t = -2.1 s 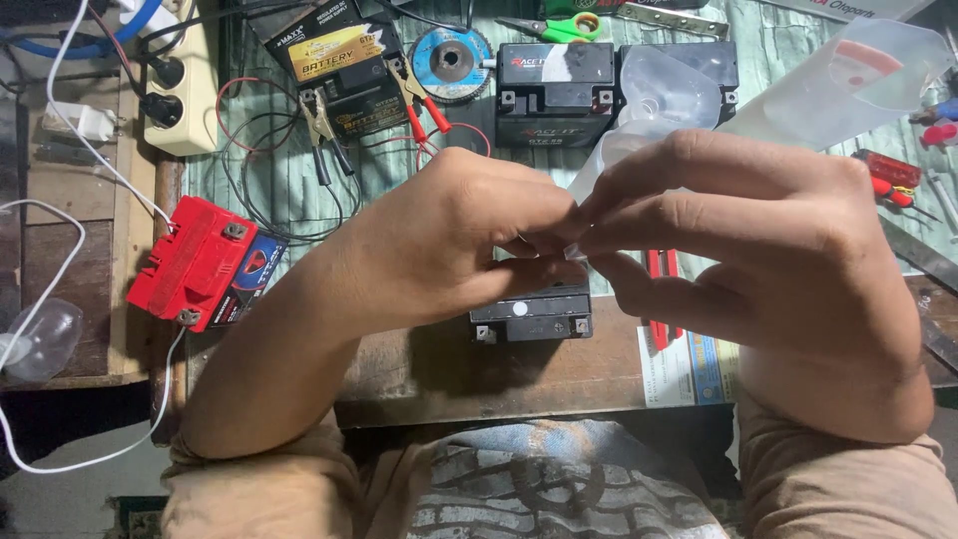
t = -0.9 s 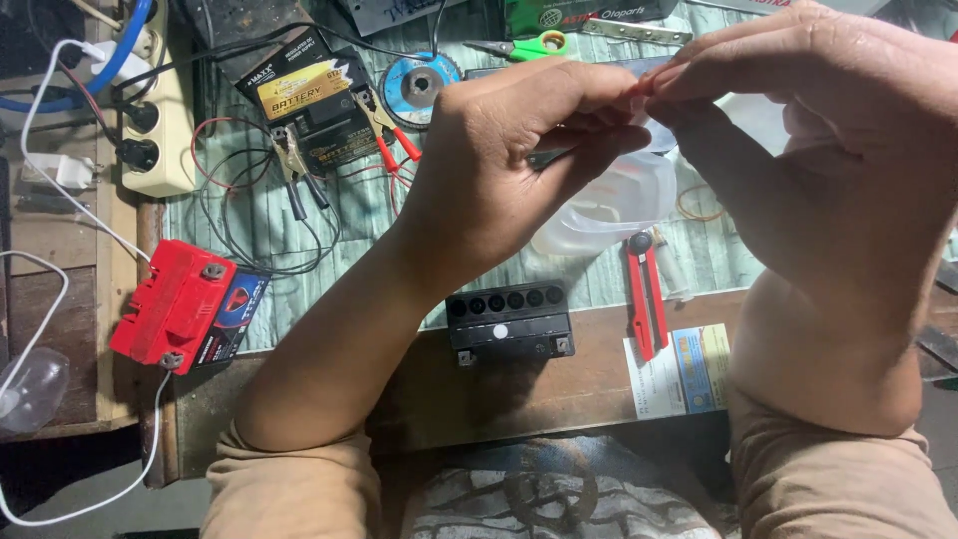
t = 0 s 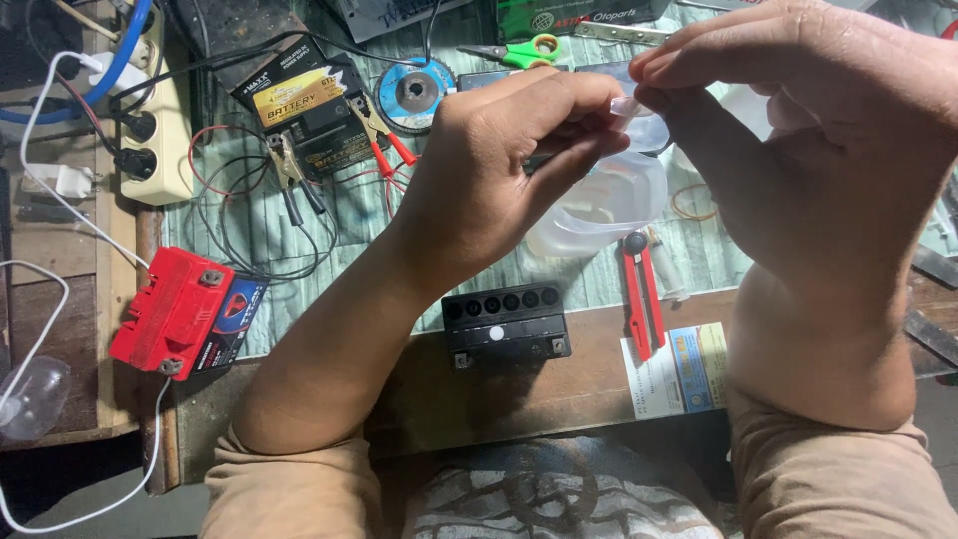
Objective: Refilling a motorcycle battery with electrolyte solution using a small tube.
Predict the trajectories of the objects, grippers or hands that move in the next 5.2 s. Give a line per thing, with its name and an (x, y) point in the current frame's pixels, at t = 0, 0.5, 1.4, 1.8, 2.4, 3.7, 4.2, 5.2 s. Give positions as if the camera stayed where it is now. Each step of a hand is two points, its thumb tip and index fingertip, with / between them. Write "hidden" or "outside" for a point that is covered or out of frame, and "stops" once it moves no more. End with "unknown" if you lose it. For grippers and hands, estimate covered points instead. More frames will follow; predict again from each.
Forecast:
small clear syringe with white plunger: (621, 108) (624, 112) (617, 110) (615, 110) (618, 114) (622, 123) (621, 124) (561, 290)
left hand: (625, 145)/(620, 108) (626, 144)/(615, 122) (618, 148)/(612, 122) (619, 148)/(610, 125) (619, 151)/(609, 130) (624, 158)/(607, 143) (622, 156)/(608, 140) (561, 298)/(535, 297)
right hand: (637, 56)/(659, 80) (650, 52)/(679, 73) (610, 107)/(693, 31) (605, 104)/(688, 52) (623, 85)/outside (647, 54)/outside (656, 61)/outside (623, 257)/(671, 243)

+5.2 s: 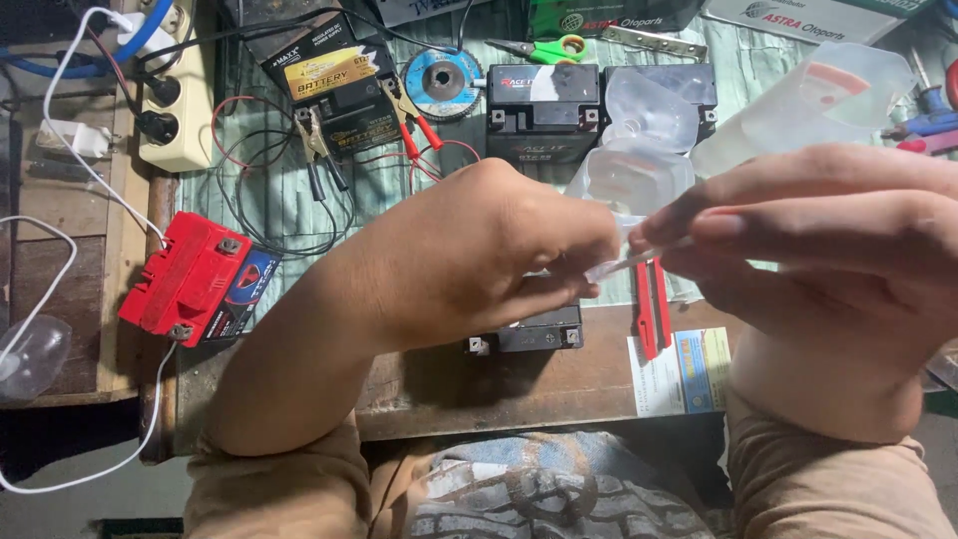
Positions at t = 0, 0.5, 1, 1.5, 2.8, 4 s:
small clear syringe with white plunger: (602, 271) (584, 255) (573, 261) (571, 262) (572, 264) (569, 271)
left hand: (598, 281)/(576, 277) (571, 277)/(567, 266) (562, 272)/(552, 269) (568, 270)/(560, 271) (552, 271)/(556, 271) (552, 283)/(555, 273)
right hand: (666, 242)/(720, 229) (603, 221)/(650, 220) (611, 232)/(637, 244) (601, 253)/(608, 249) (593, 257)/(615, 260) (615, 245)/(595, 266)

